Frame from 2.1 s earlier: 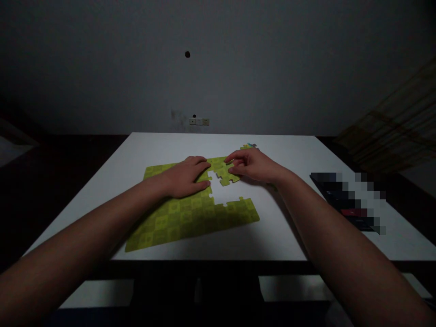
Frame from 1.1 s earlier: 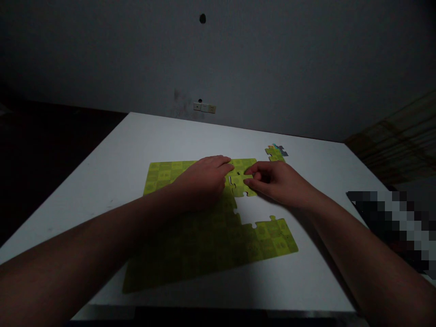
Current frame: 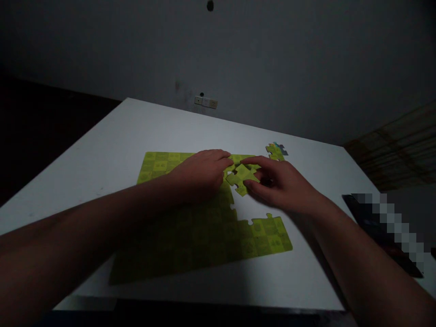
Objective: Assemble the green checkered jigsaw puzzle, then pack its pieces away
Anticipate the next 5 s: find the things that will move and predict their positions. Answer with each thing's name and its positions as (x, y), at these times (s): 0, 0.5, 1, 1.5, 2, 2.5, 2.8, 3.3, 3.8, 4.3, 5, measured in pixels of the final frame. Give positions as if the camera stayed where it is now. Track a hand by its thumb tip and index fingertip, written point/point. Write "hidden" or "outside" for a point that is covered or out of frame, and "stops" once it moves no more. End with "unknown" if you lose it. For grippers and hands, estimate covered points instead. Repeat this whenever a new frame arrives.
green jigsaw piece: (242, 179) (244, 180) (239, 180) (237, 182) (233, 184) (239, 185) (239, 185) (239, 185) (239, 185) (239, 185) hidden
green jigsaw piece: (275, 152) (275, 152) (275, 152) (275, 152) (275, 152) (275, 152) (270, 148) (273, 157) (257, 184) (254, 185) (252, 185)
green jigsaw piece with yellow and blue picture side: (281, 148) (281, 148) (281, 148) (281, 148) (281, 148) (281, 148) (281, 148) (281, 148) (281, 148) (281, 148) (270, 152)
left hand: (220, 172)/(235, 166) (221, 171)/(234, 165) (221, 171)/(234, 166) (221, 171)/(233, 166) (221, 171)/(233, 165) (227, 192)/(237, 170) (224, 190)/(236, 173) (222, 188)/(233, 173) (222, 189)/(233, 173) (223, 190)/(234, 174) (221, 192)/(241, 183)
right hand: (242, 185)/(241, 171) (239, 176)/(243, 170) (235, 173)/(242, 170) (239, 176)/(243, 173) (235, 176)/(242, 173) (285, 150)/(280, 146) (266, 154)/(263, 146) (266, 160)/(265, 149) (254, 183)/(253, 174) (250, 181)/(249, 176) (269, 159)/(263, 149)

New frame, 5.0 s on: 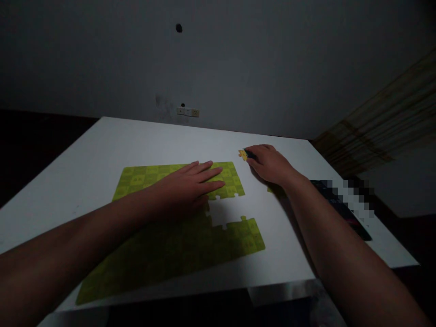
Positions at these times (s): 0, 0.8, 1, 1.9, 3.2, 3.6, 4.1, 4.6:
green jigsaw piece with yellow and blue picture side: (245, 154) (251, 164) (247, 185) (235, 192) (237, 190) (238, 200) (238, 206) (239, 208)
left hand: (204, 197)/(222, 186) (222, 193)/(230, 180) (218, 187)/(230, 180) stops
right hand: (247, 160)/(241, 152) (246, 163)/(239, 159) (242, 184)/(236, 179) (242, 198)/(243, 198) (239, 184)/(236, 181) (240, 200)/(236, 191) (240, 208)/(235, 201) (238, 207)/(238, 199)

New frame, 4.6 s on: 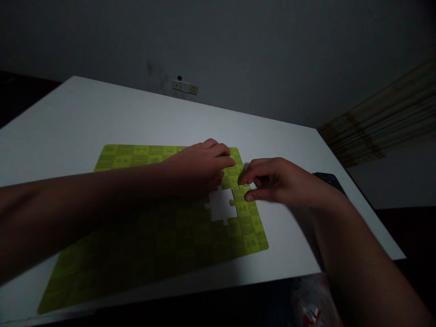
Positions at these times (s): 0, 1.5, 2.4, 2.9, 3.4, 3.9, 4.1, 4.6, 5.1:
green jigsaw piece: hidden (272, 181) (231, 184) (228, 188) (227, 196) (223, 203) stops
right hand: (242, 199)/(241, 190) (270, 188)/(259, 165) (231, 179)/(228, 169) (228, 187)/(226, 173) (225, 192)/(227, 183) (228, 206)/(226, 189) (227, 207)/(223, 191) (227, 211)/(216, 198) (227, 201)/(220, 188)

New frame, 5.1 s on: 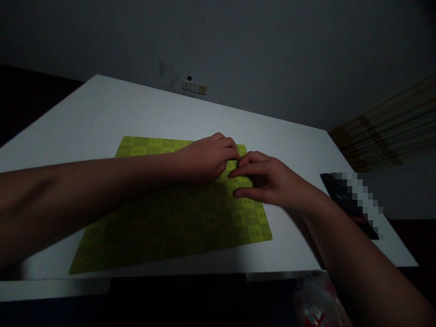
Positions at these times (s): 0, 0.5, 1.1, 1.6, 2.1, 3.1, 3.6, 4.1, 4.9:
green checkered jigsaw puzzle: (177, 200) (177, 200) (177, 200) (177, 200) (177, 200) (177, 200) (177, 200) (212, 196) (205, 180)
left hand: (225, 161)/(237, 165) (233, 191)/(243, 159) (231, 181)/(242, 166) (230, 164)/(242, 164) (231, 186)/(249, 166) (266, 206)/(278, 191) (249, 175)/(250, 156) (174, 141)/(173, 124) (173, 143)/(169, 125)
right hand: (233, 192)/(227, 180) (245, 158)/(242, 153) (245, 160)/(243, 153) (245, 160)/(241, 153) (246, 157)/(239, 150) (260, 174)/(253, 161) (248, 184)/(250, 161) (237, 190)/(249, 167) (221, 154)/(232, 138)

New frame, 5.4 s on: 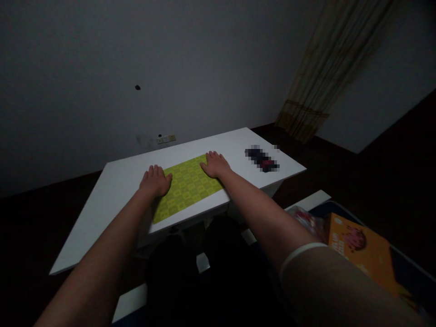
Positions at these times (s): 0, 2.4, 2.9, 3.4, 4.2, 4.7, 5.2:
green checkered jigsaw puzzle: (187, 185) (184, 180) (184, 180) (184, 180) (188, 180) (199, 184) (192, 188)
clear plastic bag: hidden (310, 264) (330, 273) (247, 207) (117, 182) (125, 188) (127, 188)
right hand: (200, 163)/(206, 153) (320, 274)/(306, 259) (339, 269)/(338, 270) (271, 195)/(257, 198) (153, 225)/(154, 205) (202, 217)/(187, 213) (197, 207)/(189, 204)

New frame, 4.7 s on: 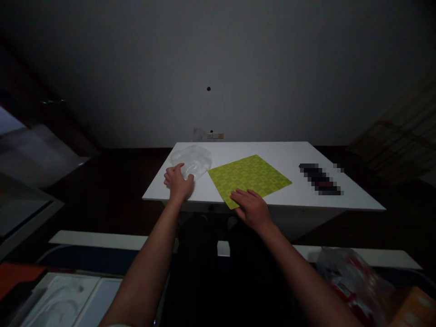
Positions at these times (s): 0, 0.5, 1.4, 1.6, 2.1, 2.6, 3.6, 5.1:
green checkered jigsaw puzzle: (248, 177) (245, 176) (241, 179) (241, 179) (241, 179) (241, 179) (241, 179) (235, 155)
jigsaw piece with orange picture side: hidden (235, 193) (222, 253) (222, 253) hidden hidden (256, 180) hidden
small bunch of green jigsaw pieces: hidden hidden (236, 200) (236, 200) (236, 200) (237, 197) (228, 177) hidden
left hand: (190, 176)/(184, 165) (228, 202)/(231, 188) (227, 204)/(234, 195) (227, 203)/(233, 194) (227, 202)/(233, 193) (230, 200)/(235, 192) (223, 181)/(227, 182) (187, 168)/(192, 161)
right hand: (239, 207)/(227, 198) (238, 196)/(231, 192) (245, 212)/(240, 197) (248, 209)/(240, 195) (222, 248)/(218, 251) unknown

